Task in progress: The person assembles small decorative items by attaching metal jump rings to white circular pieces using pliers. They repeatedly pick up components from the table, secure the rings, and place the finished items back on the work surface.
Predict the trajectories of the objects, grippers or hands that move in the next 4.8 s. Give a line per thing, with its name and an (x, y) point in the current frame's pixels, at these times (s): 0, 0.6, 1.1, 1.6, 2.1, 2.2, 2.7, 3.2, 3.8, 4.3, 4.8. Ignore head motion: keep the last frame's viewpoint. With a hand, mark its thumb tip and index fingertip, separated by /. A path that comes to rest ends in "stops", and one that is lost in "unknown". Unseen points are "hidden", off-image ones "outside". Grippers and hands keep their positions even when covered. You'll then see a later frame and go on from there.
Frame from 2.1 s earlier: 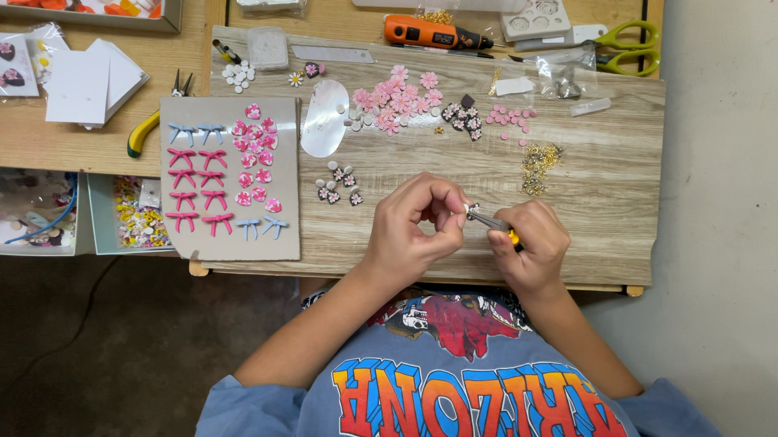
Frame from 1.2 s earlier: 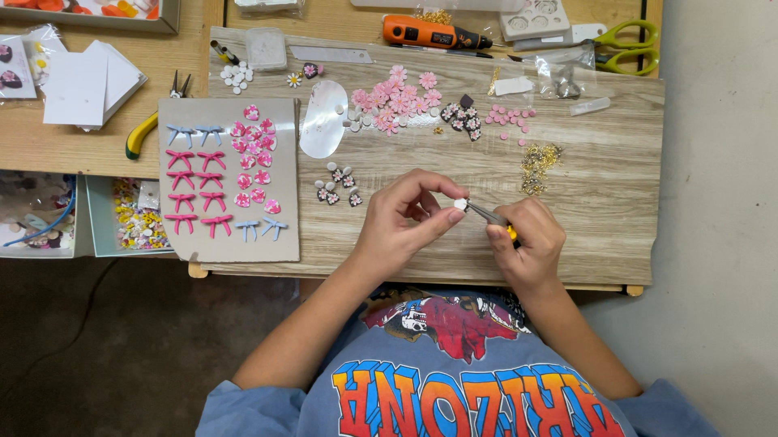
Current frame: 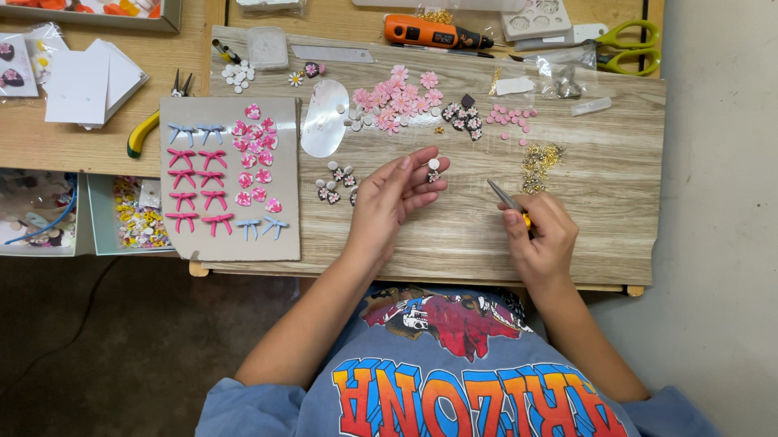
yellow-handled needle-nose pliers: (519, 212) (518, 212) (451, 197) (400, 181) (420, 185) (432, 187) (576, 183) (605, 191) (599, 195) stops
white disc earring with dark flower charm: (433, 170) (434, 173) (396, 196) hidden hidden hidden (337, 207) stops
left hand: (407, 160)/(432, 149) (426, 178)/(438, 153) (394, 193)/(395, 179) (335, 208)/(333, 202) (341, 198)/(336, 193) (356, 194)/(353, 187) (502, 166)/(501, 162) (544, 162)/(544, 163) (542, 169)/(543, 175) (537, 170)/(538, 176) (555, 169)/(555, 159)
right hand: (507, 210)/(500, 207) (507, 211)/(500, 209) (429, 199)/(434, 188) (376, 190)/(378, 179) (396, 187)/(398, 182) (408, 190)/(410, 184) (555, 176)/(561, 175) (584, 183)/(593, 181) (583, 186)/(591, 184) (586, 185)/(592, 182) (580, 186)/(584, 183)

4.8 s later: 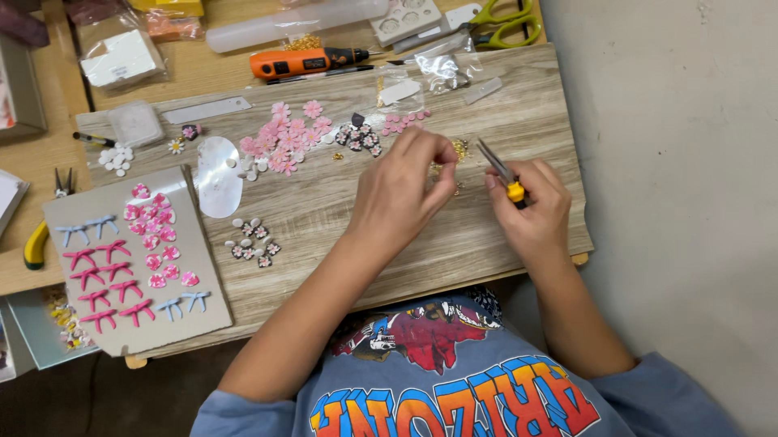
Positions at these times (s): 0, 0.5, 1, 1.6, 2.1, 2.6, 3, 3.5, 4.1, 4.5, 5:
yellow-handled needle-nose pliers: (512, 185) (403, 227) (394, 234) (400, 235) (402, 237) (413, 234) (424, 226) (428, 174) (430, 162) (435, 195) (409, 250)
small metal jump ring: hidden (353, 211) (338, 212) (345, 214) (360, 216) (364, 217) (378, 205) (374, 139) (378, 129) (387, 161) (372, 211)
left hand: (449, 171)/(446, 161) (337, 224)/(341, 216) (320, 224)/(320, 214) (329, 228)/(324, 221) (348, 222)/(347, 215) (357, 224)/(356, 221) (360, 221)/(362, 207) (338, 139)/(341, 127) (343, 124)/(344, 121) (348, 190)/(341, 179) (345, 235)/(341, 215)
right hand: (487, 176)/(490, 172) (380, 226)/(382, 219) (369, 237)/(374, 238) (378, 249)/(378, 241) (379, 234)/(381, 233) (394, 233)/(396, 236) (411, 227)/(409, 232) (417, 181)/(419, 180) (419, 171)/(421, 173) (416, 200)/(423, 208) (396, 262)/(399, 278)

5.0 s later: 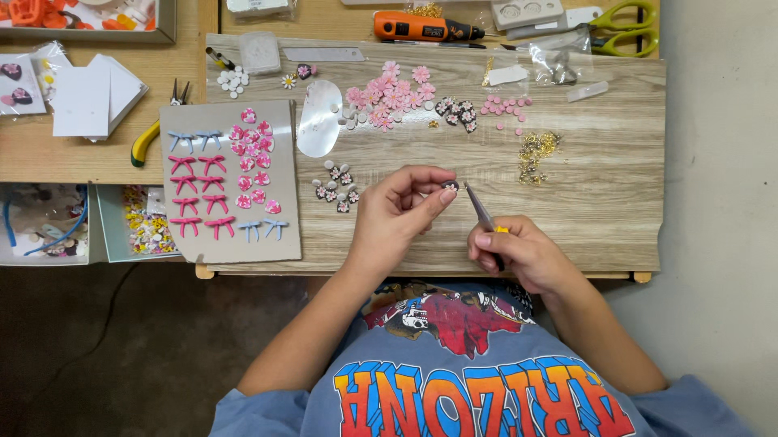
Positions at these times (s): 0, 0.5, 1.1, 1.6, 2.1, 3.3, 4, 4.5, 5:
yellow-handled needle-nose pliers: (492, 228) (489, 227) (482, 218) (483, 214) (456, 173) (489, 202) (516, 224) (501, 230) (497, 242)
small metal jump ring: (464, 183) (455, 184) (443, 202) (440, 199) (406, 154) (449, 177) (474, 196) (471, 204) hidden
dark charm with pink flower: (450, 186) (448, 193) (443, 208) (437, 203) (400, 160) (445, 184) (468, 201) (464, 209) (477, 226)
white circular stud piece: hidden hidden hidden hidden hidden (430, 187) (450, 187) (456, 192) (460, 212)
left hand: (450, 195)/(447, 176) (442, 188)/(446, 179) (431, 199)/(449, 193) (435, 196)/(443, 203) (371, 148)/(363, 156) (428, 186)/(425, 173) (445, 189)/(458, 168) (460, 199)/(464, 174) (467, 223)/(462, 197)
right hand: (478, 237)/(475, 253) (470, 234)/(471, 251) (464, 214)/(462, 214) (464, 208)/(466, 209) (444, 174)/(448, 168) (472, 196)/(471, 195) (497, 217)/(498, 220) (476, 227)/(481, 239) (475, 252)/(475, 266)

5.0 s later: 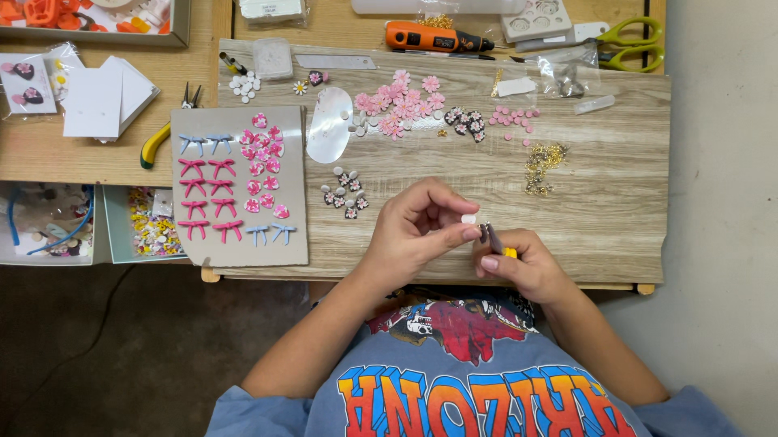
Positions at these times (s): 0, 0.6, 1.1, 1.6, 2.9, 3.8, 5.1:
yellow-handled needle-nose pliers: (502, 250) (498, 250) (498, 244) (499, 238) (510, 240) (504, 235) (507, 211)
dark charm with pink flower: (483, 233) (481, 231) (479, 220) (476, 211) (461, 237) (466, 219) (477, 212)
left hand: (475, 230)/(470, 205) (473, 234)/(467, 212) (465, 221)/(466, 208) (467, 217)/(464, 200) (453, 235)/(455, 228) (463, 221)/(463, 208) (469, 217)/(468, 198)
right hand: (480, 260)/(480, 273) (477, 264)/(476, 277) (478, 256)/(478, 270) (478, 239)/(480, 253) (496, 224)/(503, 225) (484, 231)/(487, 241) (475, 215)/(478, 213)

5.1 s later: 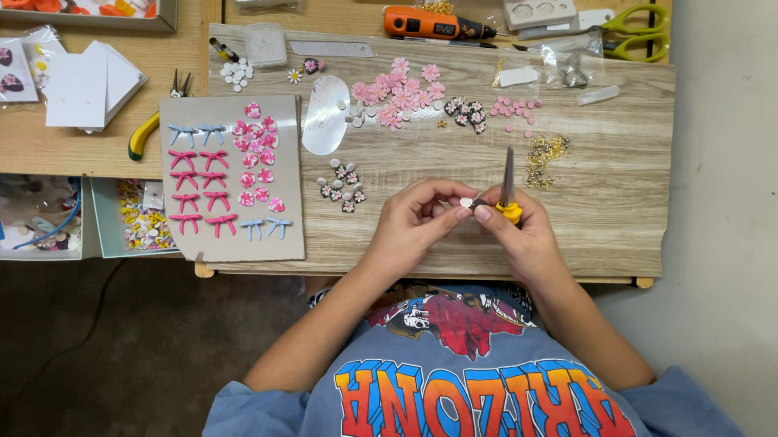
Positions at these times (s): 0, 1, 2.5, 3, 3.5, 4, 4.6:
left hand: (470, 210)/(470, 191) (473, 221)/(474, 200) (469, 219)/(470, 199) (468, 208)/(483, 193) (464, 211)/(452, 227) (469, 210)/(476, 188) (464, 206)/(477, 195)

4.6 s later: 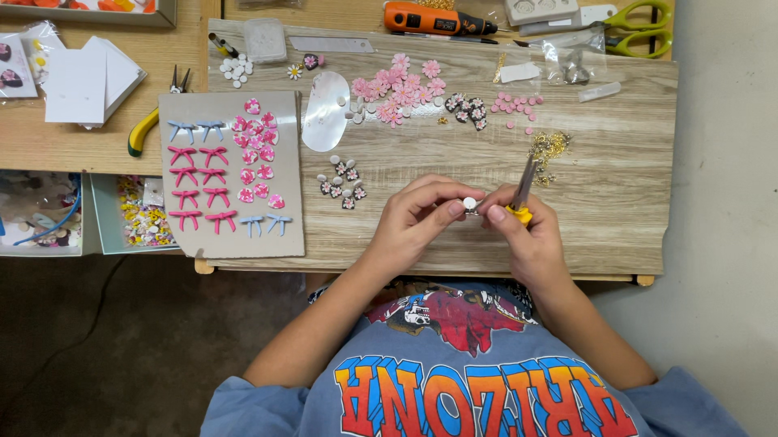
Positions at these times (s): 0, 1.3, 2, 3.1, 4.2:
yellow-handled needle-nose pliers: (519, 209) (516, 211) (507, 209) (504, 208) (456, 185)
white circular stud piece: (469, 203) (472, 206) (466, 196) (448, 194) hidden
left hand: (463, 202)/(477, 192) (464, 204)/(477, 191) (460, 195)/(473, 181) (451, 201)/(455, 181) (330, 216)/(324, 211)
right hand: (485, 209)/(479, 206) (483, 205)/(482, 208) (472, 208)/(473, 205) (471, 207)/(471, 211) (432, 191)/(433, 195)

